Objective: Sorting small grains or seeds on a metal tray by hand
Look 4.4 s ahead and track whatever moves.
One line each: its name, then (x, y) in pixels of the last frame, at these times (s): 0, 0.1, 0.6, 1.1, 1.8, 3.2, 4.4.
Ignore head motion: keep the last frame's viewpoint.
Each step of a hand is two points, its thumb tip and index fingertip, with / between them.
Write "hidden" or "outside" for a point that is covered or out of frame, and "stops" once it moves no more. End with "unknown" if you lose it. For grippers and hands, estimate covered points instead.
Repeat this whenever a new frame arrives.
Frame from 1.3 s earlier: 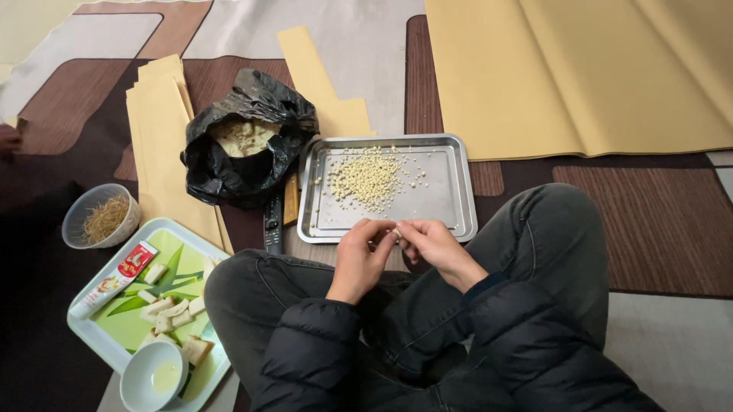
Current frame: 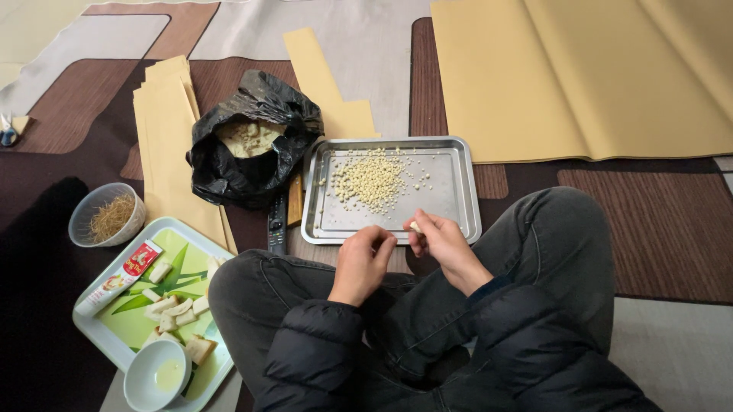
left hand: (395, 243)/(390, 246) (399, 245)/(389, 252) (400, 237)/(384, 259) (401, 241)/(401, 236) (369, 217)/(366, 234) (381, 228)/(376, 243) (394, 236)/(395, 232)
right hand: (416, 215)/(406, 224) (420, 211)/(409, 220) (423, 209)/(412, 222) (402, 228)/(397, 238) (404, 242)/(395, 236) (404, 223)/(404, 234) (395, 229)/(398, 237)

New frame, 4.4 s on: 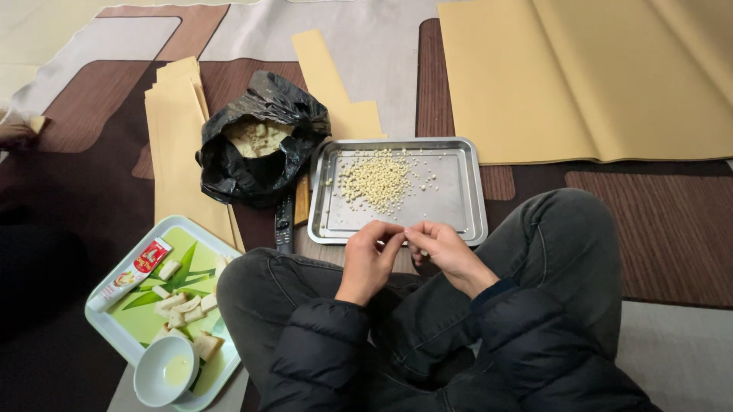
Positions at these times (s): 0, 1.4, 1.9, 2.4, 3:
small pale dough piece: hidden (462, 167) (418, 145) (395, 152) (394, 165)
left hand: (403, 238)/(405, 234) (379, 176)/(381, 170) (369, 154)/(374, 150) (392, 151)/(389, 143) (373, 142)/(374, 145)
right hand: (405, 230)/(408, 239) (450, 176)/(437, 155) (421, 141)/(416, 131) (400, 158)/(387, 147) (402, 163)/(392, 167)

